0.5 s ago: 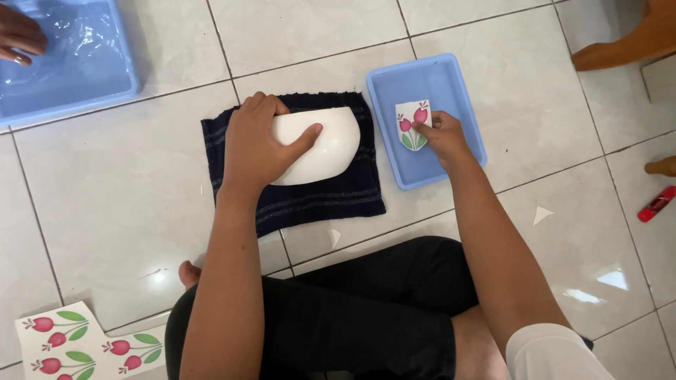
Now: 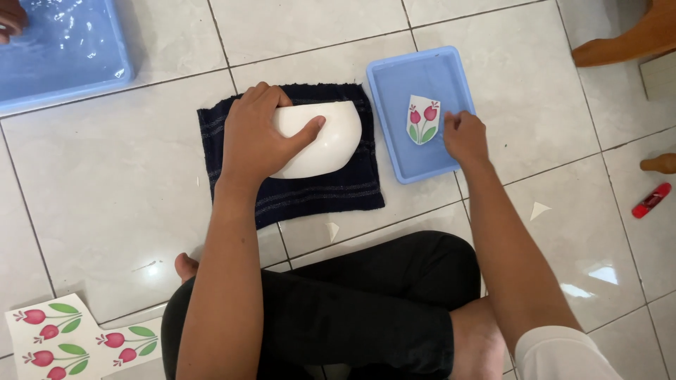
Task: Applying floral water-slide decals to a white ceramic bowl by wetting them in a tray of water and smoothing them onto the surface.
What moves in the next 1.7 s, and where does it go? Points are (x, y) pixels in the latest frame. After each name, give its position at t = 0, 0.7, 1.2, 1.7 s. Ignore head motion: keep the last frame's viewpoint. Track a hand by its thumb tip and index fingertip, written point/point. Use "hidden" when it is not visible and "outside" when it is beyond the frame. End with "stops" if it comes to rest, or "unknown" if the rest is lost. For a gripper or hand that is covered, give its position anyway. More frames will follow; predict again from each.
left hand: (326, 120)/(288, 118) (298, 92)/(287, 116) (289, 88)/(290, 108) (300, 106)/(286, 86)
right hand: (440, 117)/(446, 124) (459, 102)/(455, 119) (412, 117)/(397, 112) (282, 121)/(274, 84)

